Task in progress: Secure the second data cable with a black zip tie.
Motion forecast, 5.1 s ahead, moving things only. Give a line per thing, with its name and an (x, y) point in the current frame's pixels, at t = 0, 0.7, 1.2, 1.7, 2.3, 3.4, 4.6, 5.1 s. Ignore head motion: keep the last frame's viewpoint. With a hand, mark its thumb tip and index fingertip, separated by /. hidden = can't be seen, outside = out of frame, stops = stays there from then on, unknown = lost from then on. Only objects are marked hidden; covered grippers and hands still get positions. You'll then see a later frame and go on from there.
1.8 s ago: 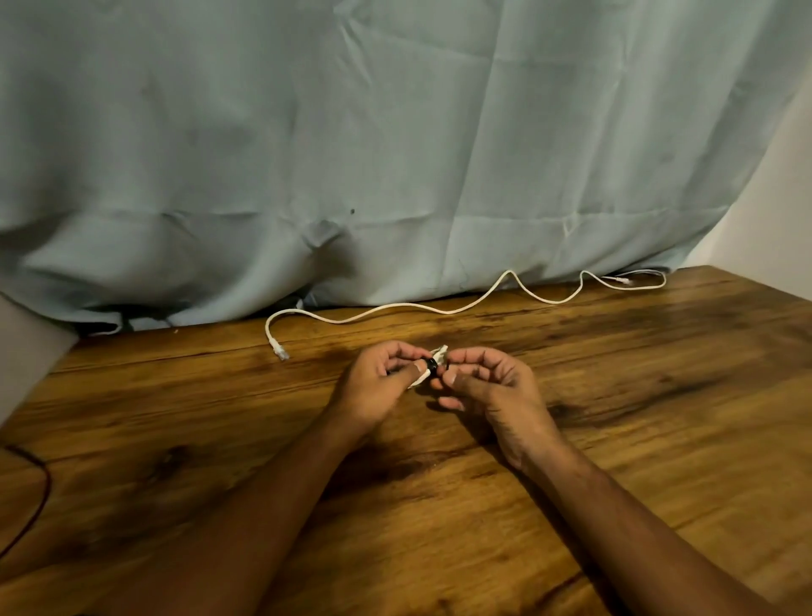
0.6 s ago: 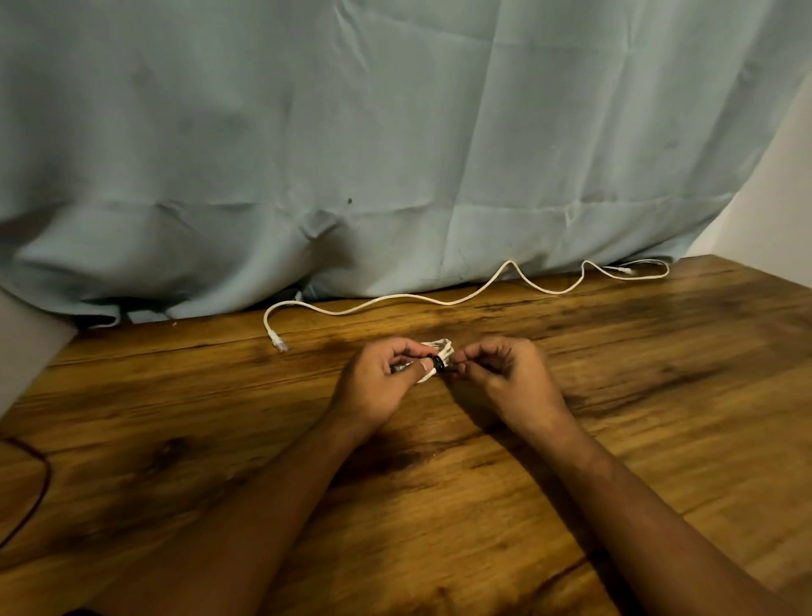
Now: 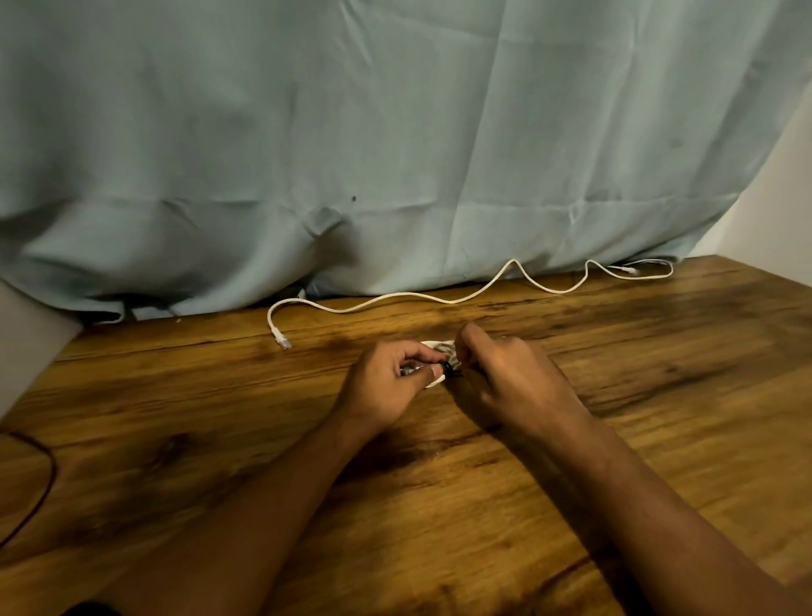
left hand: (445, 366)/(451, 354) (435, 366)/(441, 353) (431, 362)/(440, 350) (430, 359)/(441, 348) (428, 355)/(439, 347) (426, 366)/(437, 346) stops

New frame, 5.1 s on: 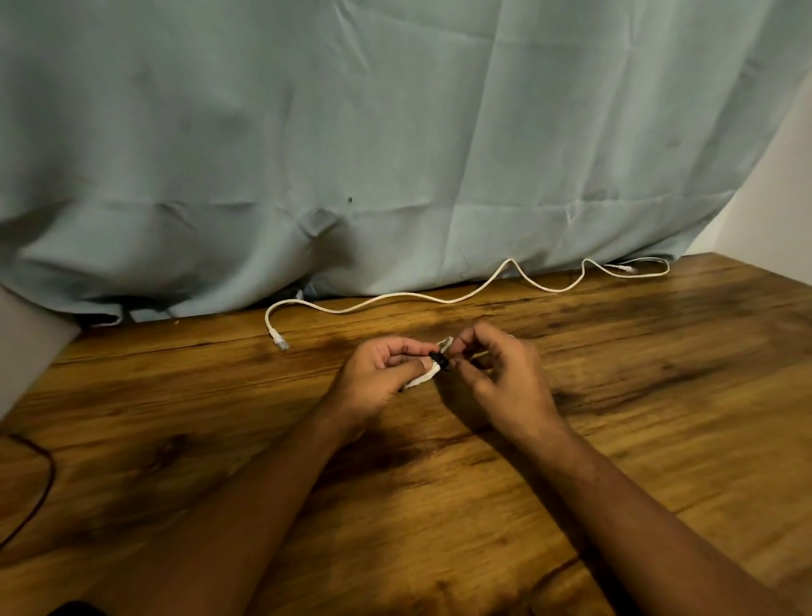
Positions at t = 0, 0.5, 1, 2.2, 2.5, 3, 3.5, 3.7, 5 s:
left hand: (429, 366)/(437, 348) (425, 356)/(434, 343) (423, 363)/(435, 344) (433, 360)/(429, 355) (433, 359)/(429, 356) (425, 353)/(424, 360) (421, 346)/(417, 350) (421, 345)/(417, 346) (414, 340)/(416, 342)
right hand: (457, 361)/(453, 353) (448, 362)/(443, 351) (458, 358)/(445, 348) (458, 364)/(451, 353) (454, 368)/(448, 357) (443, 372)/(435, 347) (430, 377)/(433, 360) (432, 375)/(423, 350) (429, 372)/(424, 354)

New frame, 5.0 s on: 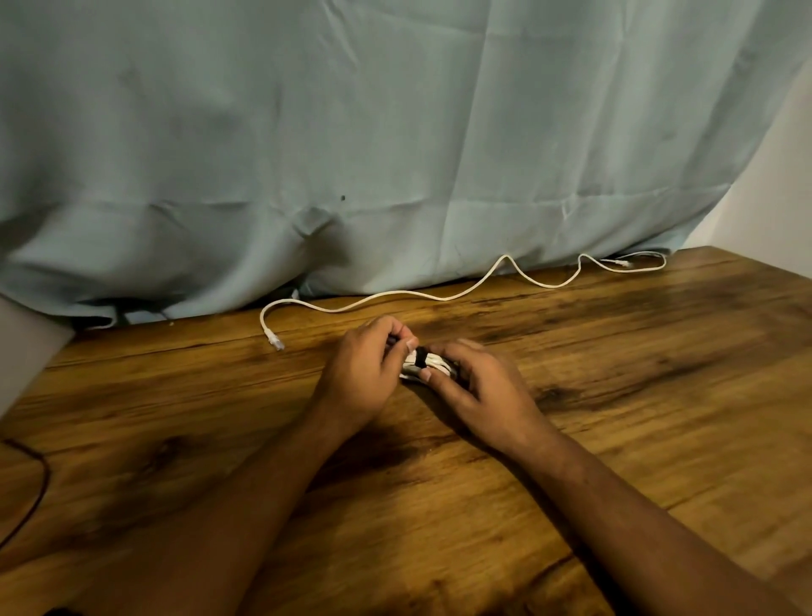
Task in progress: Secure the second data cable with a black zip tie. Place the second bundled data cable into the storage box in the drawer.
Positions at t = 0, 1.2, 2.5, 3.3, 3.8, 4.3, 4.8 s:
coiled white data cable: (426, 366) (429, 367) (433, 356) (440, 362) (657, 439) outside outside
black zip tie: (421, 357) (424, 355) (438, 338) (441, 341) (668, 405) outside outside
left hand: (409, 337)/(411, 340) (415, 335)/(415, 339) (413, 339)/(421, 322) (416, 349)/(413, 328) (619, 422)/(616, 400) outside outside
right hand: (424, 369)/(419, 351) (430, 363)/(428, 354) (450, 345)/(447, 338) (461, 373)/(458, 335) (686, 455)/(678, 422) outside outside

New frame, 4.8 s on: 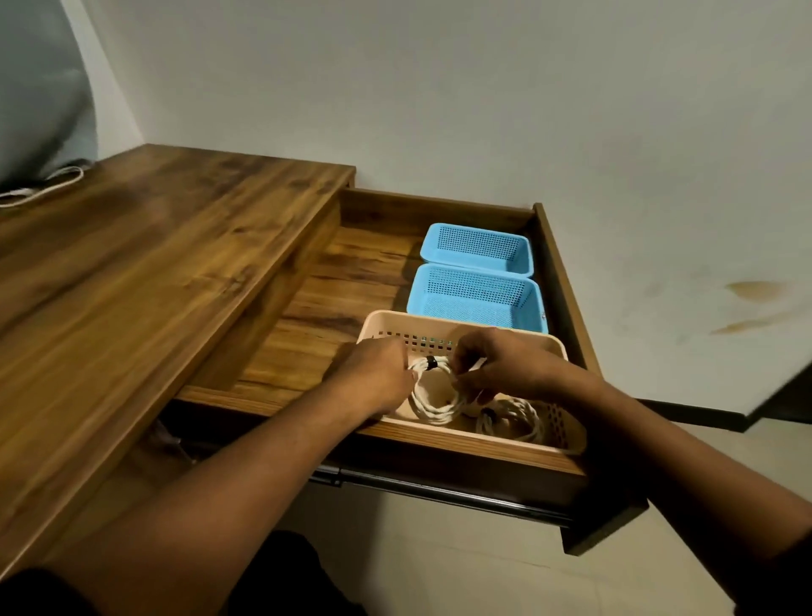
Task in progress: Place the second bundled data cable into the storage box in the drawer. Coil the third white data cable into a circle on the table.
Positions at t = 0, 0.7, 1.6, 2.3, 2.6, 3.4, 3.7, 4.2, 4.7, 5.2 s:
coiled white data cable: (435, 389) (443, 412) hidden hidden hidden hidden hidden hidden hidden hidden
black zip tie: (431, 362) (422, 415) hidden hidden hidden hidden hidden hidden hidden hidden
long white data cable: (38, 191) (38, 191) (38, 191) outside outside outside outside outside outside outside
left hand: (418, 370)/(403, 368) (419, 374)/(404, 369) outside unknown
right hand: (460, 384)/(460, 375) (456, 373)/(453, 362) outside outside outside outside outside outside outside outside

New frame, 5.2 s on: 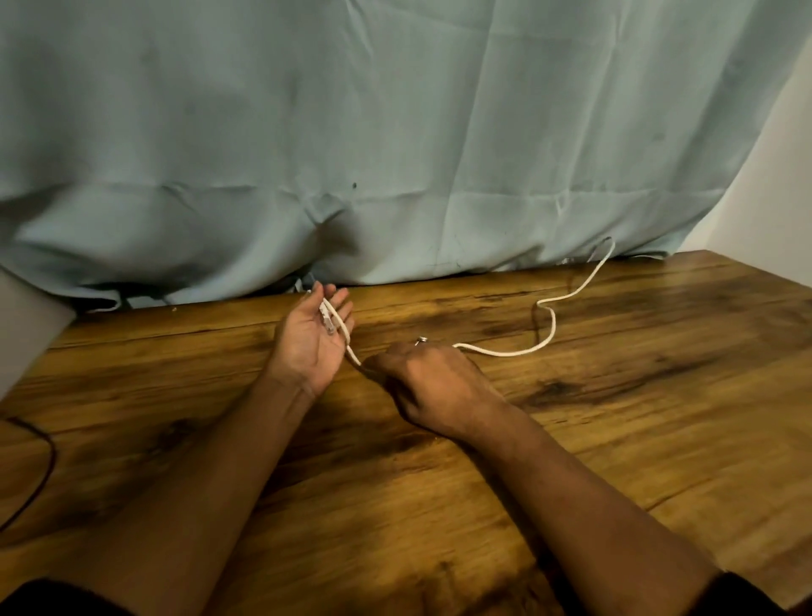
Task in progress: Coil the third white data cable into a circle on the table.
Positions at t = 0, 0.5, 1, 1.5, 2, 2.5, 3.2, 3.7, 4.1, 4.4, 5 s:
long white data cable: (463, 347) (517, 376) (413, 338) (358, 353) (359, 356) (405, 343) (346, 338) (353, 345) (402, 347) (386, 336) (386, 326)
left hand: (326, 284)/(342, 287) (385, 325)/(391, 349) (397, 315)/(397, 328) (324, 277)/(335, 284) (370, 313)/(380, 332) (402, 319)/(411, 339) (324, 283)/(337, 287) (372, 316)/(381, 331) (407, 336)/(404, 355) (380, 297)/(382, 316) (376, 284)/(383, 302)
right hand: (395, 382)/(374, 372) (396, 343)/(391, 328) (433, 323)/(418, 302) (370, 381)/(380, 378) (378, 365)/(366, 346) (428, 319)/(413, 296) (364, 386)/(377, 381) (391, 353)/(382, 345) (435, 314)/(453, 327) (447, 312)/(442, 298) (437, 308)/(435, 315)

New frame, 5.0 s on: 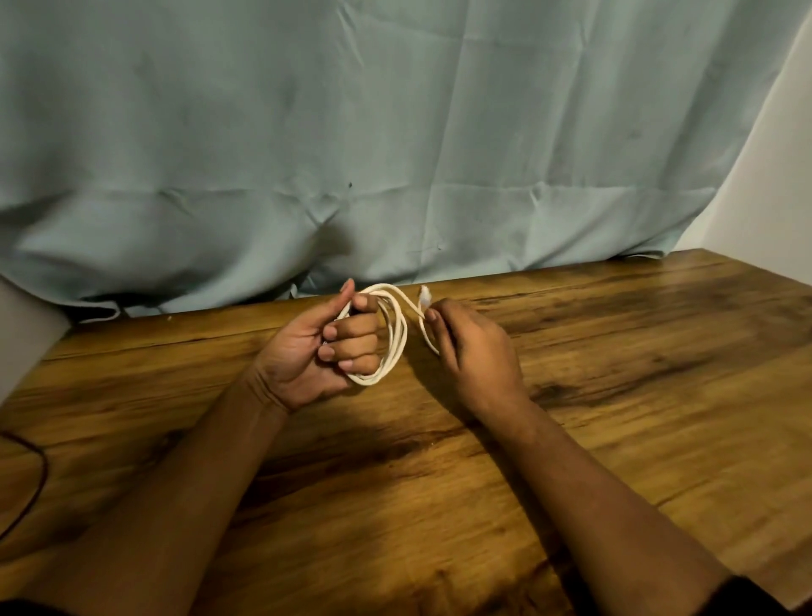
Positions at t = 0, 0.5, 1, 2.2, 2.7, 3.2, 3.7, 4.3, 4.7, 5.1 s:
long white data cable: (381, 331) (340, 310) (325, 322) (371, 367) (385, 365) (382, 366) (382, 370) (374, 367) (380, 371) (401, 362)
left hand: (370, 289)/(376, 307) (317, 262)/(339, 269) (310, 280)/(325, 281) (380, 323)/(369, 350) (389, 320)/(393, 350) (386, 315)/(376, 348) (384, 319)/(379, 349) (380, 313)/(373, 348) (381, 311)/(374, 358) (396, 340)/(383, 332)
right hand: (432, 313)/(430, 319) (402, 364)/(384, 311) (361, 392)/(363, 381) (388, 345)/(382, 337) (402, 341)/(401, 353) (398, 343)/(392, 312) (412, 331)/(415, 352) (392, 350)/(386, 305) (391, 349)/(396, 356) (411, 339)/(423, 354)

